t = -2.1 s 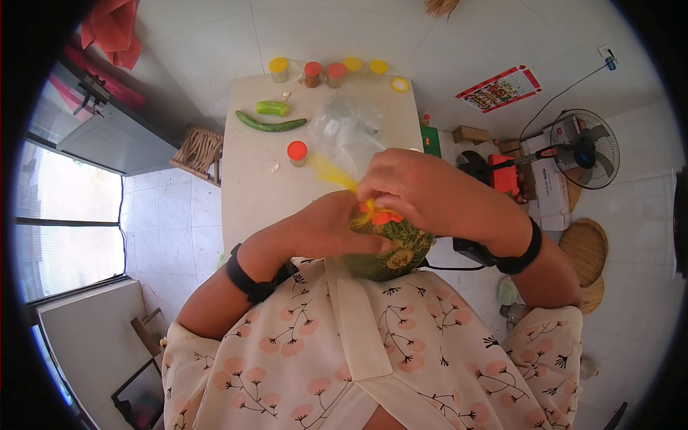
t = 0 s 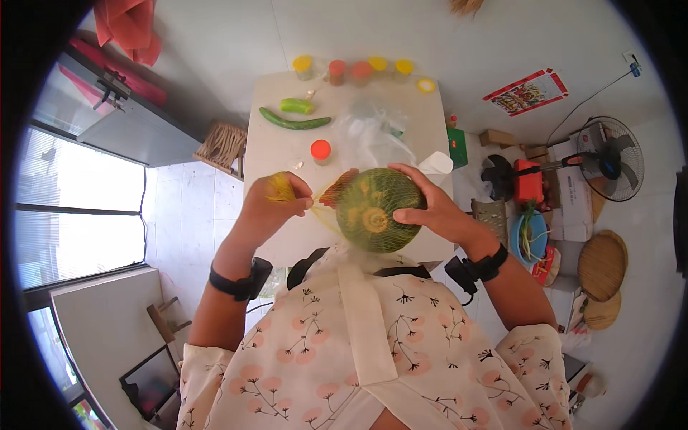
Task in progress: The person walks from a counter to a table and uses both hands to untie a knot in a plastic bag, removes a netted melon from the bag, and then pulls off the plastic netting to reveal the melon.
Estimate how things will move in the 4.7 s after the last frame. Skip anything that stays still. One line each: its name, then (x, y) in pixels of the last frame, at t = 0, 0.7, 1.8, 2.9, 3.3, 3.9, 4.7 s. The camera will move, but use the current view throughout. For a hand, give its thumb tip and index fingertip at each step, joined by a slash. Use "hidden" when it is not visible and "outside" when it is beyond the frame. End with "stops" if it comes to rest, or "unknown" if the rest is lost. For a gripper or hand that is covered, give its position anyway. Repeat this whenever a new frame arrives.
round green striped melon: (378, 210) (363, 232) (357, 204) (365, 195) stops
yellow plastic netting with orange tag: (320, 206) (338, 243) (337, 224) (350, 212) stops
left hand: (309, 204)/(306, 197) (332, 246)/(331, 245) (331, 232)/(330, 230) (345, 215)/(347, 212) (344, 215)/(349, 213) (346, 217)/(349, 209) (347, 219)/(347, 217)
right hand: (395, 215)/(391, 170) (368, 238)/(365, 212) (370, 195)/(373, 186) (356, 216)/(357, 213) (354, 222)/(357, 220) (353, 214)/(355, 213) (352, 214)/(353, 212)

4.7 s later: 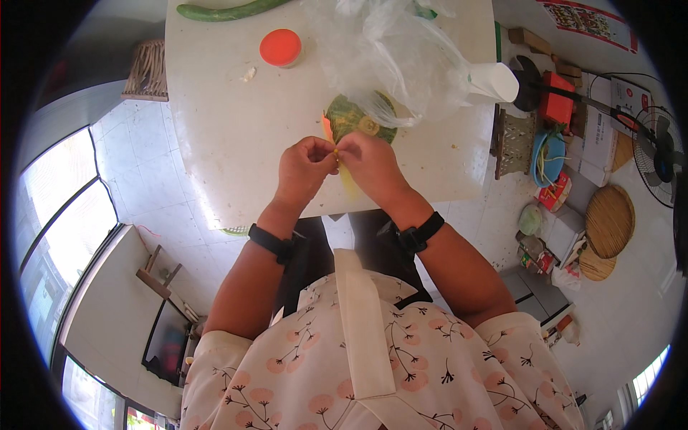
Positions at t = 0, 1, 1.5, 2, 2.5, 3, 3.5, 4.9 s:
yellow plastic netting with orange tag: (338, 154) (342, 155) (346, 154) (347, 158) (350, 162) stops
left hand: (334, 156)/(333, 152) (343, 159)/(335, 153) (339, 160)/(340, 151) (341, 161)/(343, 154) (344, 167)/(345, 160) stops
right hand: (342, 153)/(343, 148) (354, 159)/(351, 157) (352, 152)/(356, 152) (353, 156)/(358, 159) (357, 159)/(359, 162) (356, 162)/(360, 163) (355, 164)/(359, 164) (356, 167)/(357, 164)

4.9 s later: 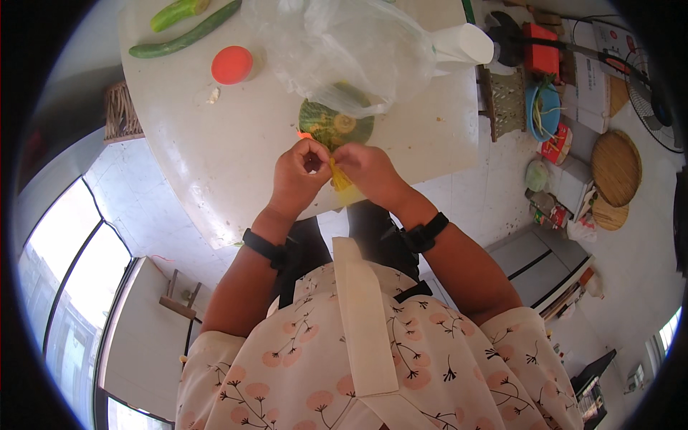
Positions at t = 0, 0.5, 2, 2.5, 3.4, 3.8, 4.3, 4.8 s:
left hand: (328, 164)/(324, 161) (333, 159)/(335, 152) (334, 165)/(335, 158) (329, 170)/(330, 166) (335, 172)/(334, 166) stops
right hand: (337, 164)/(338, 160) (341, 156)/(344, 151) (341, 160)/(345, 155) (340, 169)/(342, 167) (343, 169)/(350, 166) (342, 169)/(343, 163) (345, 168)/(347, 164) (345, 170)/(351, 168)

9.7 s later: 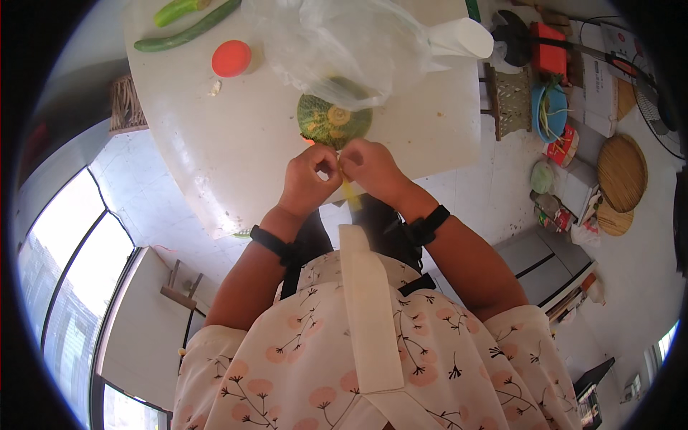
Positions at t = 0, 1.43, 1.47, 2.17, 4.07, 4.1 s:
yellow plastic netting with orange tag: (341, 162) (339, 156) (339, 156) (341, 154) (364, 156) (365, 158)
left hand: (336, 170)/(333, 168) (339, 171)/(334, 168) (339, 171)/(335, 168) (339, 165)/(334, 165) (357, 174)/(358, 153) (357, 174)/(359, 154)
right hand: (343, 162)/(347, 163) (346, 165)/(349, 160) (346, 166)/(349, 160) (343, 160)/(346, 165) (377, 173)/(368, 177) (379, 177)/(369, 178)

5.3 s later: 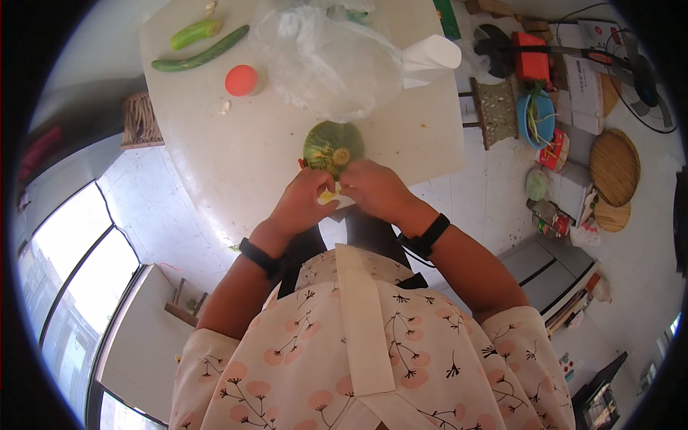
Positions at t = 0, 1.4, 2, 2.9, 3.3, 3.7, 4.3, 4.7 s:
yellow plastic netting with orange tag: (329, 184) (341, 187) (340, 197) (339, 175) (326, 177) (333, 177) (338, 180) (334, 172)
left hand: (330, 197)/(327, 192) (324, 180)/(331, 170) (317, 199)/(325, 194) (303, 144)/(306, 142) (294, 145)/(304, 153) (327, 150)/(342, 156) (330, 161)/(345, 164) (343, 170)/(353, 168)
right hand: (350, 191)/(349, 187) (352, 197)/(356, 193) (366, 211)/(369, 210) (400, 174)/(395, 176) (397, 173)/(398, 174) (334, 186)/(332, 177) (365, 192)/(356, 176) (332, 179)/(326, 178)

